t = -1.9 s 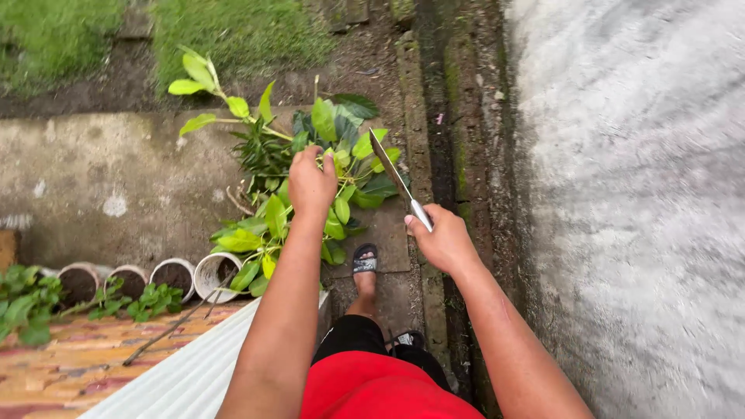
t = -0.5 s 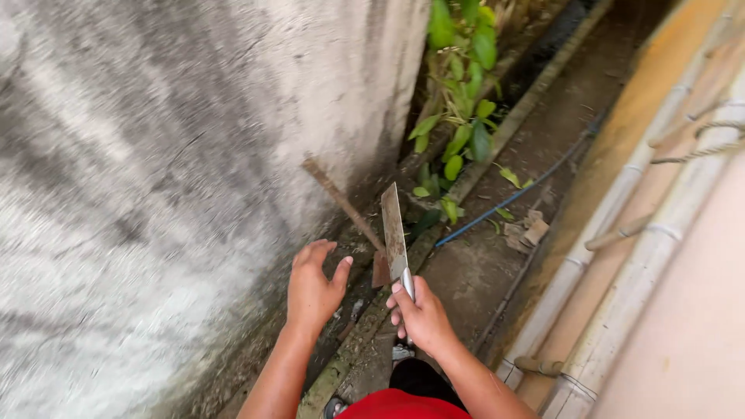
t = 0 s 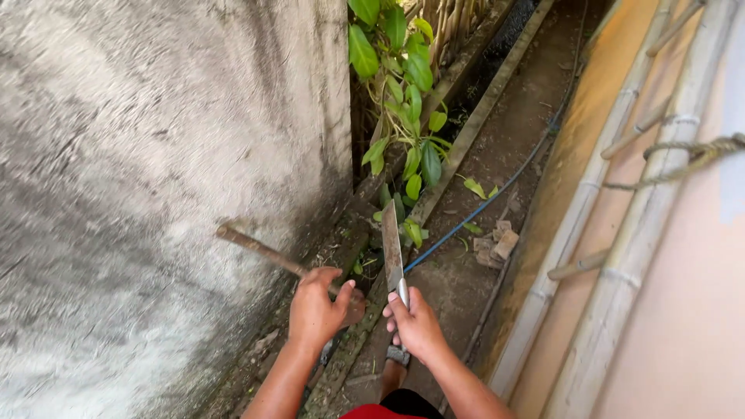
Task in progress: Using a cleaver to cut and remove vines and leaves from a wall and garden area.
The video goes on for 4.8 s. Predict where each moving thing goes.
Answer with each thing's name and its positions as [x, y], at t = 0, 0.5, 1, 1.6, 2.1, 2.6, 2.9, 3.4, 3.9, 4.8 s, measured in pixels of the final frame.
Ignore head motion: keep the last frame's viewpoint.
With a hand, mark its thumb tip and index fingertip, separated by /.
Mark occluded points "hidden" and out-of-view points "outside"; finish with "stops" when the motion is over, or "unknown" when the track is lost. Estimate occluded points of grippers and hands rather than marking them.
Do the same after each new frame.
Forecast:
metal cleaver: [393, 256] [431, 182] [433, 181] [426, 126] [420, 134] [430, 134] [414, 91] [394, 75] [411, 95] [326, 142]
bunch of leafy vines: [402, 134] [402, 134] [402, 134] [402, 134] [386, 124] [397, 144] [394, 140] [388, 147] [367, 193] [271, 206]
left hand: [351, 282]/[340, 273] [399, 182]/[388, 169] [400, 169]/[389, 163] [385, 118]/[368, 116] [380, 104]/[366, 108] [388, 127]/[386, 128] [390, 121]/[387, 117] [378, 122]/[373, 123] [367, 179]/[360, 177] [270, 214]/[253, 200]
right hand: [392, 294]/[392, 301] [430, 220]/[429, 229] [436, 208]/[434, 219] [427, 141]/[427, 150] [426, 145]/[425, 153] [449, 137]/[449, 137] [434, 103]/[435, 104] [416, 87]/[418, 89] [425, 115]/[430, 124] [335, 203]/[343, 198]

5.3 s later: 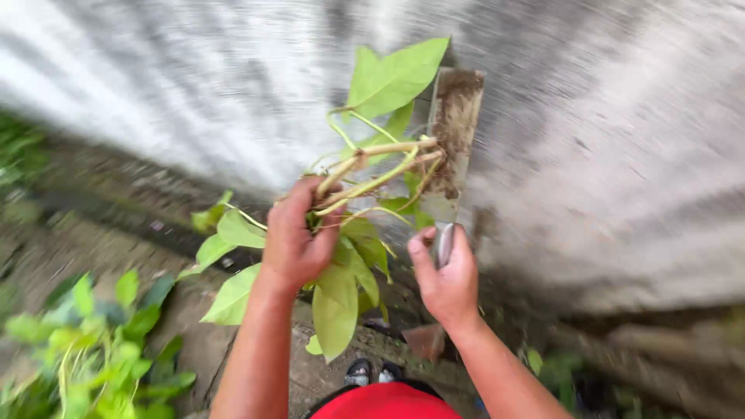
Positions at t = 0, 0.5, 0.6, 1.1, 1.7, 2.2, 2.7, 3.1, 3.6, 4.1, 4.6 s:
metal cleaver: [451, 163] [260, 171] [213, 170] outside outside outside outside outside outside outside outside
bunch of leafy vines: [338, 215] [179, 261] [142, 264] outside outside outside outside outside outside hidden hidden
left hand: [341, 206]/[334, 185] [168, 249]/[138, 230] [121, 252]/[89, 238] outside outside outside outside outside outside outside [90, 373]/[167, 368]
right hand: [416, 244]/[429, 240] [273, 243]/[284, 235] [235, 241]/[248, 232] outside/[7, 226] outside outside outside outside outside outside [24, 414]/[38, 410]

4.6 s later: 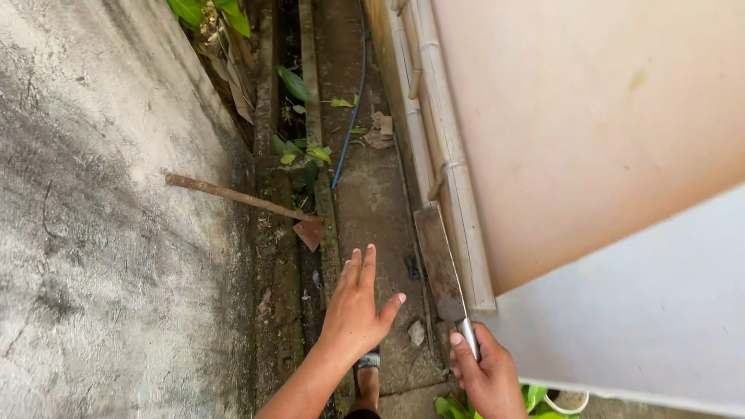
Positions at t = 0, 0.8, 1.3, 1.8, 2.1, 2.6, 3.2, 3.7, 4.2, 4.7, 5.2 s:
metal cleaver: [442, 274] [395, 155] [384, 107] [363, 94] [350, 84] [309, 49] [285, 38] [280, 79] [267, 58] [274, 105] [265, 110]
long green vine stem: hidden hidden hidden hidden hidden hidden [219, 80] [219, 80] [237, 100] [245, 126] [254, 134]
left hand: [402, 297]/[368, 245] [363, 193]/[337, 167] [365, 160]/[345, 147] [344, 121]/[331, 116] [325, 101]/[313, 99] [296, 55]/[285, 55] [267, 44]/[258, 48] [233, 58]/[219, 60] [241, 76]/[243, 81] [245, 99]/[248, 101] [252, 110]/[256, 111]
right hand: [456, 336]/[454, 340] [407, 186]/[406, 200] [387, 131]/[392, 140] [372, 106]/[373, 117] [356, 93]/[359, 104] [319, 59]/[323, 67] [297, 43]/[301, 50] [290, 86]/[294, 92] [275, 81]/[277, 84] [282, 114]/[288, 118] [275, 109]/[279, 111]

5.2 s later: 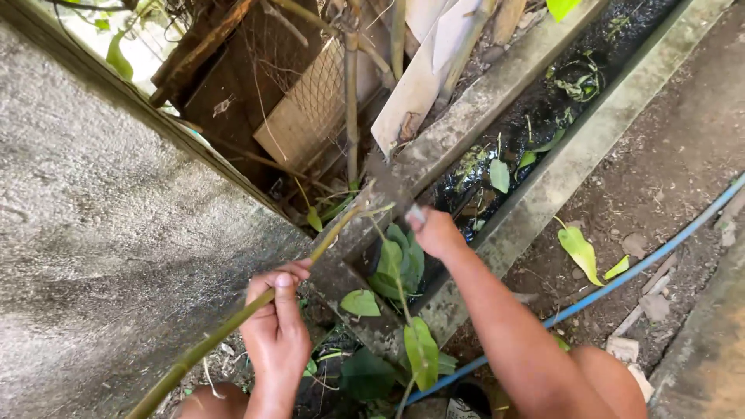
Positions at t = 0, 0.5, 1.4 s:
metal cleaver: [396, 192] [387, 239] [405, 313]
long green vine stem: [262, 300] [186, 319] [346, 289]
left hand: [284, 277]/[295, 281] [181, 303]/[196, 305] [345, 293]/[356, 302]
right hand: [415, 210]/[423, 214] [382, 282]/[401, 278] [414, 356]/[419, 350]

